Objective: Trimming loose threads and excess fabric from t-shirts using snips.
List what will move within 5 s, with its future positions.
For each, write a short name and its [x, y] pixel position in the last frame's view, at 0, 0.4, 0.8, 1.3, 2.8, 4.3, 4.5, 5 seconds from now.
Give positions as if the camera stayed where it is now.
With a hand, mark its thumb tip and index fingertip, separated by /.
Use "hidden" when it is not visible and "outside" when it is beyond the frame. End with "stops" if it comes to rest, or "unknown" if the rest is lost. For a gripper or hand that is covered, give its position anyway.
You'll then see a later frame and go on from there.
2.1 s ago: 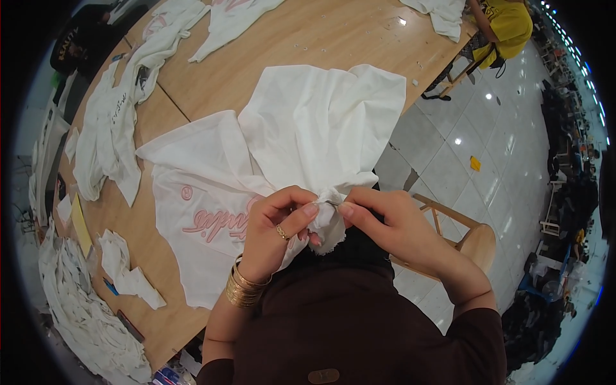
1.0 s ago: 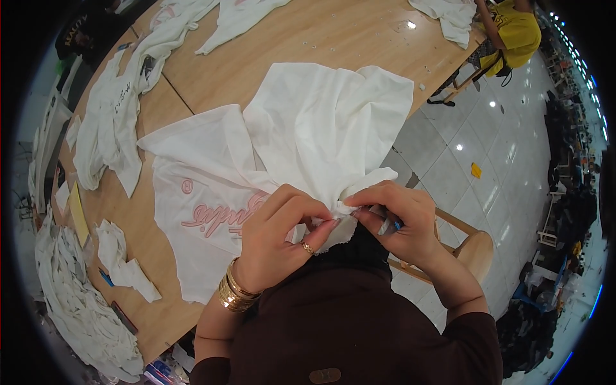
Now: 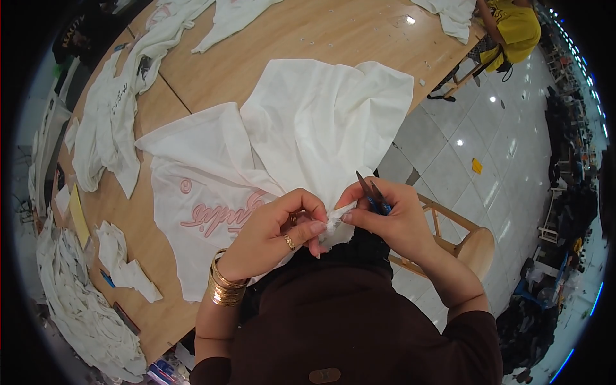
blue-handled thread snips: [374, 195] [377, 199] [374, 218] [373, 202] [366, 287] [357, 232] [356, 231] [348, 227]
left hand: [322, 227]/[324, 222] [321, 229]/[320, 218] [323, 227]/[320, 217] [322, 229]/[318, 218] [312, 230]/[314, 230] [314, 228]/[325, 217] [316, 228]/[325, 216] [319, 223]/[318, 212]
right hand: [348, 217]/[345, 205] [351, 216]/[346, 205] [349, 221]/[346, 207] [351, 222]/[350, 217] [356, 239]/[343, 239] [371, 241]/[379, 233] [372, 241]/[382, 232] [360, 242]/[367, 232]

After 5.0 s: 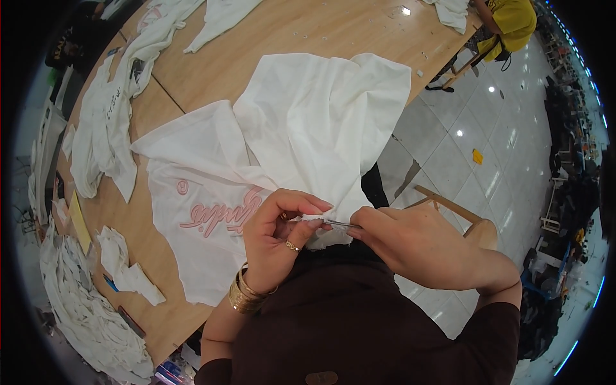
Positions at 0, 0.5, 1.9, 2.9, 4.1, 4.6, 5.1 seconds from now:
blue-handled thread snips: [346, 225] [344, 226] [340, 221] [341, 219] [341, 214] stops
left hand: [317, 221]/[315, 211] [317, 223]/[317, 213] [323, 223]/[324, 215] [322, 218]/[327, 211] [323, 209]/[330, 207] stops
right hand: [359, 240]/[367, 229] [351, 239]/[374, 227] [352, 228]/[380, 225] [356, 228]/[383, 223] [355, 221]/[385, 216] [360, 226]/[390, 222] [359, 220]/[391, 219]

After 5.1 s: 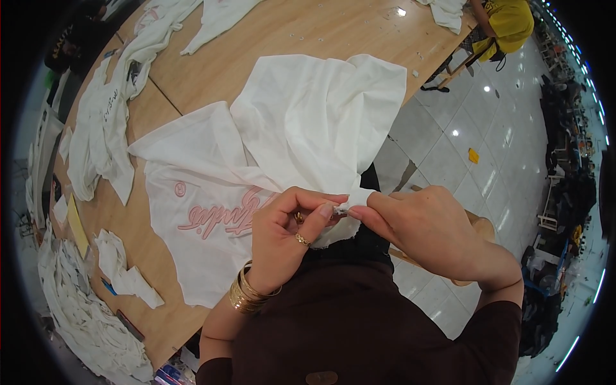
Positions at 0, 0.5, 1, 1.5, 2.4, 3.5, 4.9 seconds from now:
white t-shirt with pink lettering: [279, 162] [279, 162] [278, 162] [280, 162] [279, 163] [275, 164] [235, 184]
blue-handled thread snips: [343, 212] [340, 206] [338, 209] [339, 216] [368, 210] [366, 178] [329, 152]
left hand: [325, 206]/[331, 205] [323, 202]/[330, 201] [322, 200]/[330, 204] [323, 201]/[328, 205] [314, 196]/[315, 197] [321, 210]/[321, 204] [265, 199]/[263, 186]
right hand: [357, 219]/[389, 217] [354, 212]/[386, 212] [355, 214]/[384, 212] [358, 219]/[391, 216] [348, 215]/[344, 202] [340, 204]/[342, 202] [287, 185]/[301, 177]

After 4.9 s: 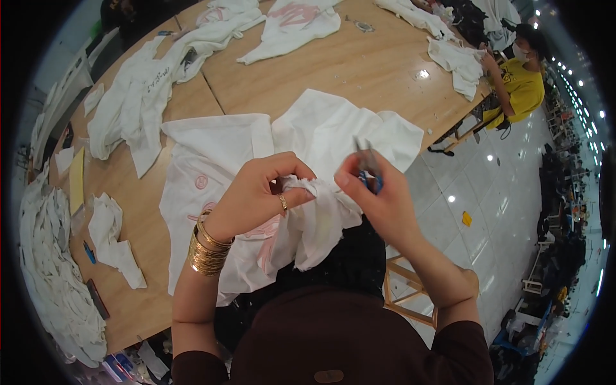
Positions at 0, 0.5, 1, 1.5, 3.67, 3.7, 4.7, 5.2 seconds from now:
white t-shirt with pink lettering: [284, 178] [259, 177] [225, 172] [228, 169] [248, 164] stops
blue-handled thread snips: [370, 168] [360, 110] [334, 256] [327, 233] [344, 205] [344, 205] [328, 197] [338, 174]
left hand: [306, 197]/[307, 186] [248, 122]/[241, 115] [241, 169]/[227, 174] [261, 191]/[253, 192] [282, 207]/[287, 194] [282, 206]/[286, 194] [288, 197]/[284, 187] [289, 199]/[288, 191]
right hand: [333, 186]/[341, 185] [316, 116]/[325, 114] [311, 223]/[297, 219] [289, 225]/[288, 208] [313, 211]/[309, 206] [313, 211]/[309, 205] [299, 205]/[310, 195] [307, 192]/[313, 189]

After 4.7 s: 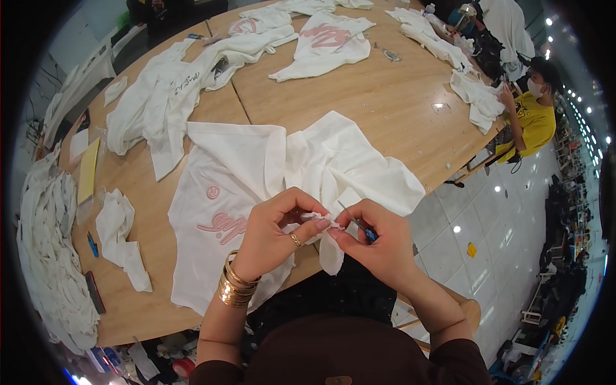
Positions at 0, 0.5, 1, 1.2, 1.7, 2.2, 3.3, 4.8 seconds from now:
blue-handled thread snips: [362, 226] [374, 206] [370, 204] [366, 204] [373, 213] [380, 212] [381, 245] [375, 240]
left hand: [323, 223]/[319, 213] [325, 226]/[323, 218] [327, 221]/[327, 216] [327, 219]/[328, 217] [326, 215]/[331, 215] [333, 229]/[335, 219] [345, 240]/[349, 230] [343, 242]/[347, 233]
right hand: [334, 232]/[345, 223] [344, 220]/[348, 218] [341, 216]/[346, 216] [340, 217]/[344, 217] [346, 218]/[347, 212] [351, 222]/[353, 217] [362, 250]/[366, 232] [367, 248]/[378, 235]

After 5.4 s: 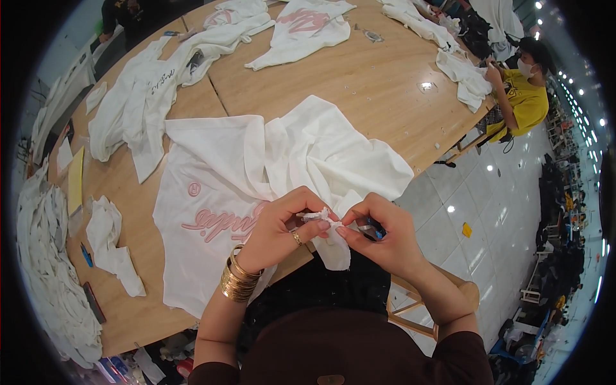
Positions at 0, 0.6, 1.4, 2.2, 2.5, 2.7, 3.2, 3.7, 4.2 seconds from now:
white t-shirt with pink lettering: [271, 183] [273, 183] [273, 184] [279, 184] [285, 184] [284, 184] [292, 108] [266, 144] [284, 179]
blue-handled thread snips: [372, 229] [372, 206] [371, 208] [381, 202] [371, 230] [406, 218] [408, 27] [337, 222] [342, 236]
left hand: [325, 226]/[327, 216] [326, 228]/[325, 216] [314, 209]/[313, 213] [311, 233]/[316, 215] [324, 235]/[328, 224] [308, 223]/[310, 205] [197, 63]/[181, 51] [182, 238]/[188, 219] [318, 232]/[318, 213]
right hand: [342, 230]/[349, 219] [347, 227]/[354, 220] [349, 218]/[347, 202] [352, 221]/[352, 206] [351, 236]/[352, 219] [376, 213]/[381, 202] [394, 28]/[403, 23] [349, 219]/[335, 207] [346, 232]/[335, 221]

